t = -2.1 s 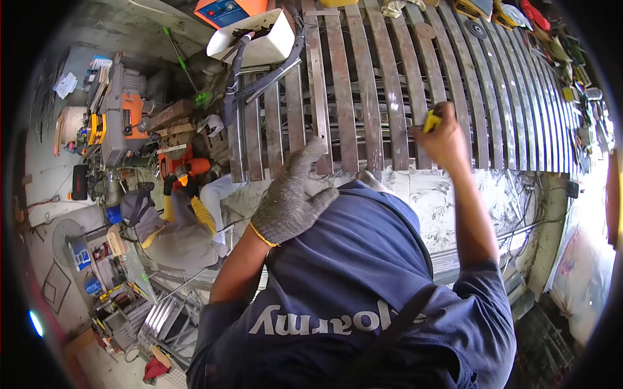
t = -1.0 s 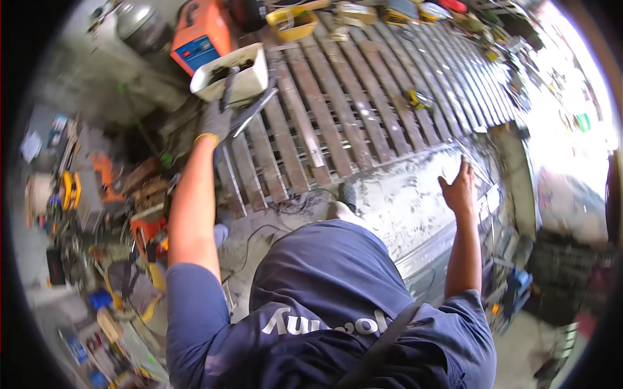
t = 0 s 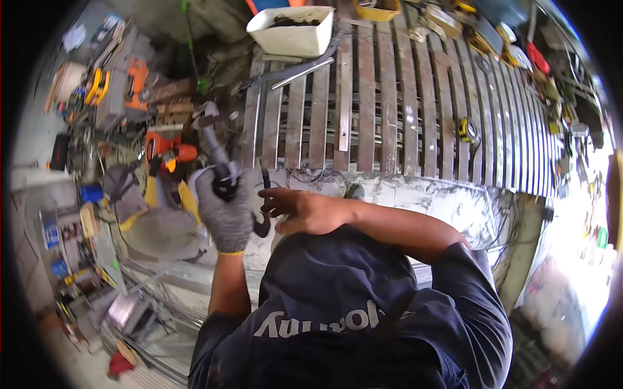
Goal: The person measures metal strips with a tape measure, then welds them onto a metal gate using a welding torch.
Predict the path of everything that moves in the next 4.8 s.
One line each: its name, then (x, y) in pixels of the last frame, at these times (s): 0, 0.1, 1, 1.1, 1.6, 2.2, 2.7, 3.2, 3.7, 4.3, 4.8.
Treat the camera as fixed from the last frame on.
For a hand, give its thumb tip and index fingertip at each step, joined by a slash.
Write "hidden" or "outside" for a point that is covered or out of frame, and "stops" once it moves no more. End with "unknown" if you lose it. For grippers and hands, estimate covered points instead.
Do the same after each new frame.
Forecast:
black welding torch with cable: (216, 151) (236, 164) hidden hidden (391, 45) (345, 94) (345, 97) stops
left hand: (246, 174)/(223, 169) (265, 177)/(240, 175) (393, 191)/(382, 184) (398, 188)/(385, 182) (379, 142)/(366, 132) (372, 132)/(352, 121) (374, 134)/(350, 122) (373, 133)/(349, 122) (368, 129)/(347, 119) (364, 126)/(344, 119) (364, 122)/(344, 118)
right hand: (281, 226)/(266, 197) (277, 240)/(260, 215) (593, 108)/(576, 84) unknown

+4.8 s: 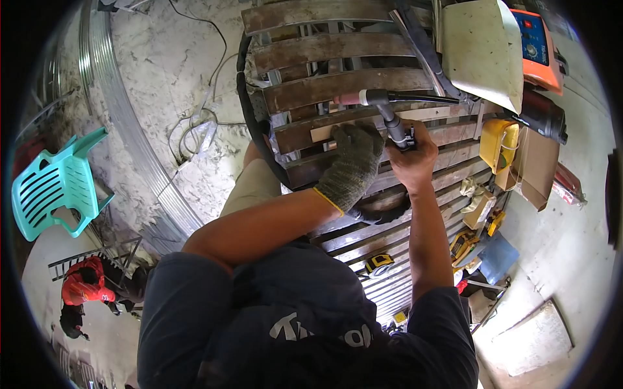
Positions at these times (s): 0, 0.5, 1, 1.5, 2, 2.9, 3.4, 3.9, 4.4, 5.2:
black welding torch with cable: (393, 124) (410, 120) (389, 127) (388, 130) (385, 132) (380, 131) (380, 133) (385, 133) (384, 134) (379, 136)
left hand: (363, 154)/(365, 126) (363, 153)/(365, 123) (352, 139)/(359, 127) (371, 142)/(368, 133) (373, 144)/(368, 138) (371, 149)/(365, 139) (365, 141)/(361, 129) unknown
right hand: (393, 141)/(399, 124) (404, 139)/(417, 120) (398, 153)/(403, 114) (396, 154)/(404, 121) (393, 154)/(401, 121) (389, 155)/(397, 120) (390, 161)/(402, 120) (391, 160)/(407, 124) (391, 160)/(403, 125) (382, 162)/(389, 130)

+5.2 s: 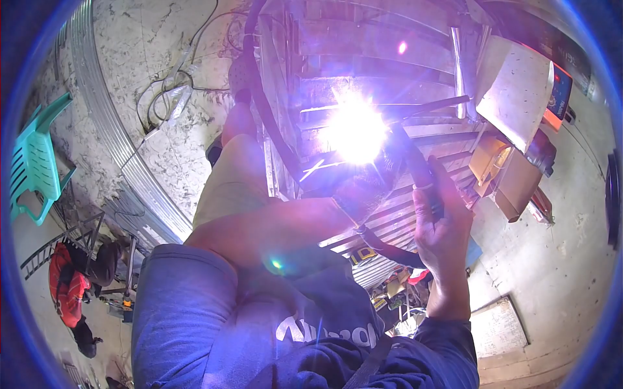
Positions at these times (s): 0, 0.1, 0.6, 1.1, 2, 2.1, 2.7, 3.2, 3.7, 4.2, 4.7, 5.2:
black welding torch with cable: (416, 159) (415, 160) (427, 160) (441, 182) (411, 235) (409, 233) stops
right hand: (420, 190)/(432, 159) (418, 194)/(436, 159) (428, 193)/(459, 161) (437, 212)/(472, 187) (400, 241)/(412, 240) (400, 239)/(410, 237) (409, 233)/(422, 230) (416, 138)/(409, 144) (413, 130)/(408, 147) (410, 131)/(405, 151) (428, 193)/(426, 192) (456, 156)/(457, 157)

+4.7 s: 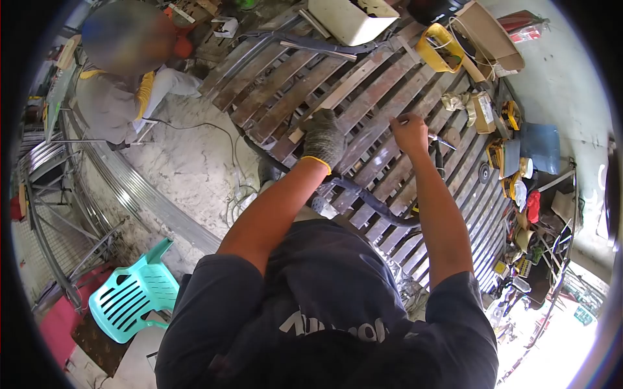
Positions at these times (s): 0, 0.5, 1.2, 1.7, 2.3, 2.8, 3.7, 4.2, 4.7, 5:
black welding torch with cable: (439, 160) (439, 160) (439, 160) (439, 160) (438, 158) (443, 161) (321, 93) (313, 102) stops
thin metal filler rod: hidden hidden hidden hidden (226, 180) (230, 185) (242, 184) stops
left hand: (343, 139)/(323, 112) (342, 135)/(322, 113) (344, 130)/(323, 113) (348, 128)/(327, 105) (259, 154)/(264, 152) (244, 162)/(252, 160) (257, 162)/(262, 161) stops
right hand: (389, 117)/(398, 119) (405, 78)/(412, 77) (423, 100)/(426, 100) (411, 122)/(411, 118) (434, 168)/(451, 151) (435, 179)/(439, 184) (340, 103)/(330, 76) (324, 105)/(320, 87) stops

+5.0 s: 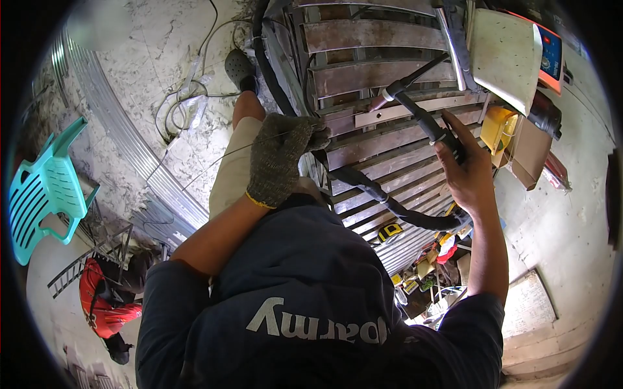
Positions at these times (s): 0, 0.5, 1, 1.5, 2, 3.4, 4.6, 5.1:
black welding torch with cable: (426, 122) (425, 122) (425, 123) (420, 126) (427, 126) (437, 336) (476, 48) (439, 45)
thin metal filler rod: (254, 144) (254, 144) (253, 144) (252, 145) (253, 144) (412, 34) hidden hidden
left hand: (303, 127)/(308, 123) (304, 127)/(308, 123) (304, 126)/(307, 126) (310, 138)/(311, 126) (312, 136)/(309, 122) (394, 20)/outside (424, 22)/outside (410, 23)/(378, 7)
right hand: (439, 144)/(445, 114) (439, 146)/(446, 116) (437, 149)/(444, 118) (434, 155)/(441, 124) (438, 154)/(451, 124) (432, 354)/(431, 341) (367, 297)/(381, 271) (336, 308)/(351, 288)

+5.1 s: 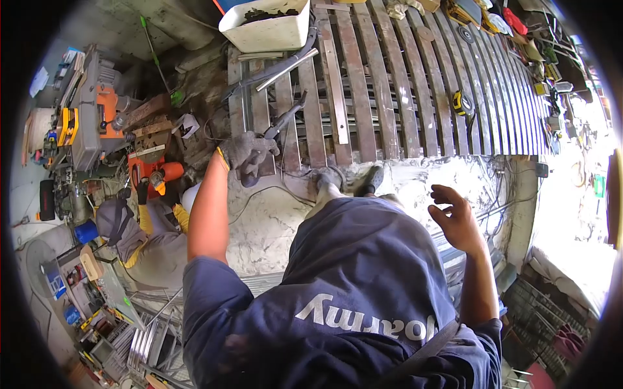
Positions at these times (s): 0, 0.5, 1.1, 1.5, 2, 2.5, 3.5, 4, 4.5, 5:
yellow and black tape measure: (462, 104) (462, 104) (462, 104) (461, 100) (454, 99) (440, 125) (371, 140) (387, 140) (414, 137) (389, 139)
left hand: (273, 144)/(269, 153) (269, 139)/(251, 134) (271, 147)/(250, 127) (341, 153)/(318, 124) (398, 140)/(390, 129) (456, 136)/(459, 110) (399, 147)/(394, 137) (411, 151)/(403, 135) (416, 146)/(414, 132) (388, 144)/(388, 130)
right hand: (431, 208)/(435, 188) (432, 208)/(436, 186) (438, 198)/(441, 178) (455, 109)/(473, 99) (454, 106)/(464, 94) (449, 117)/(442, 118) (473, 129)/(466, 133) (500, 134)/(495, 140) (506, 134)/(502, 141) (500, 136)/(496, 144)

